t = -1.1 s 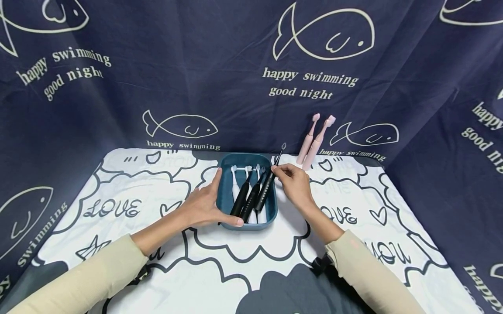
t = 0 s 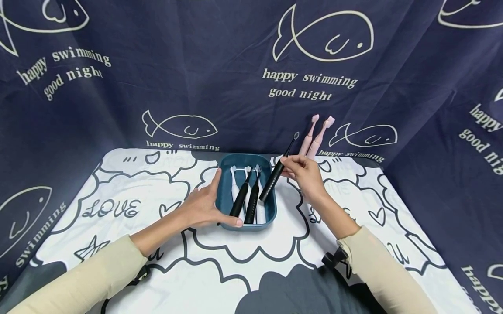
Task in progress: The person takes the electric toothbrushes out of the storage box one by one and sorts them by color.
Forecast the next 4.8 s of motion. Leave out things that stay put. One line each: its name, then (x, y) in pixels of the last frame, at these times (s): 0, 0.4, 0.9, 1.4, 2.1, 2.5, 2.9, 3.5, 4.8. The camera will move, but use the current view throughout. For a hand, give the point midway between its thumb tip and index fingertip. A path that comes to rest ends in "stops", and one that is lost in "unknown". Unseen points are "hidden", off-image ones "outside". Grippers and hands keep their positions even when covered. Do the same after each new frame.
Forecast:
black electric toothbrush: (277, 171) (280, 167) (289, 161) (296, 158) (306, 156) (313, 154) (320, 151) (332, 149) (345, 148)
right hand: (287, 160) (292, 154) (300, 150) (307, 148) (317, 146) (324, 145) (332, 143) (344, 140) (356, 139)

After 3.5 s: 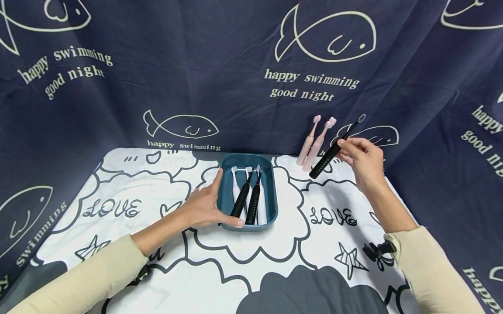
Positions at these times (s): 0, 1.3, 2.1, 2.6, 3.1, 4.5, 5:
black electric toothbrush: (334, 150) (346, 148) stops
right hand: (346, 141) (358, 140) (358, 139) (356, 141) (354, 140) (352, 144) (352, 149)

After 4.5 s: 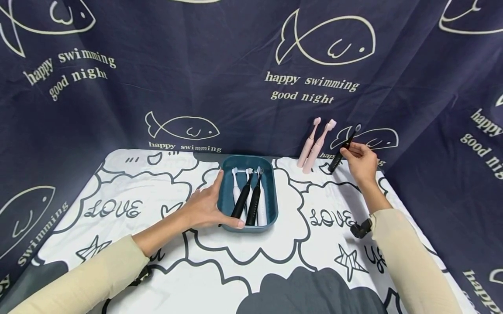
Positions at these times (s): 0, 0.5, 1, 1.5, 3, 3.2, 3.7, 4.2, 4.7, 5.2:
right hand: (352, 146) (352, 152) (349, 160) (341, 165) (315, 171) (311, 172) (305, 173) (297, 176) (288, 177) (283, 178)

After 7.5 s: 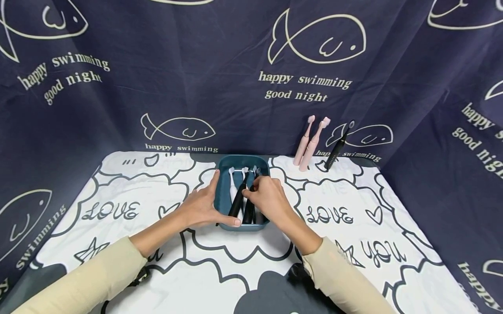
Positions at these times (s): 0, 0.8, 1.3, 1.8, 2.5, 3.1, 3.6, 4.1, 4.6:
black electric toothbrush: (251, 198) (244, 196) (237, 195) (237, 194) (238, 187) (242, 186) (245, 183) (252, 181) (261, 178)
right hand: (252, 191) (248, 200) (241, 198) (241, 195) (243, 186) (246, 183) (250, 180) (257, 179) (268, 176)

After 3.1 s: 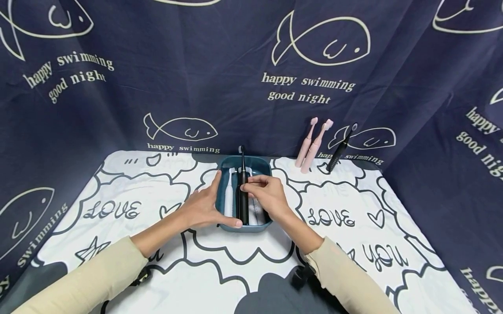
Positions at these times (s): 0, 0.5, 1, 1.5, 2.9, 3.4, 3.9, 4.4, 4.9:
black electric toothbrush: (244, 187) (247, 184) (254, 182) (263, 179) (286, 171) (292, 170) (304, 168) (318, 165) (334, 159)
right hand: (248, 184) (252, 182) (259, 180) (270, 178) (292, 173) (297, 173) (308, 172) (322, 167) (339, 162)

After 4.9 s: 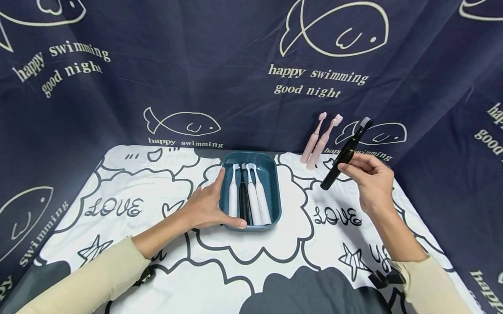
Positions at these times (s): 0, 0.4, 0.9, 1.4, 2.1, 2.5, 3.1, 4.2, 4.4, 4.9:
black electric toothbrush: (343, 158) (351, 156) (359, 154) (363, 152) (364, 148) (363, 147) stops
right hand: (349, 161) (357, 159) (363, 157) (368, 155) (369, 151) (368, 149) (368, 149) (365, 149) (364, 150) (364, 156)

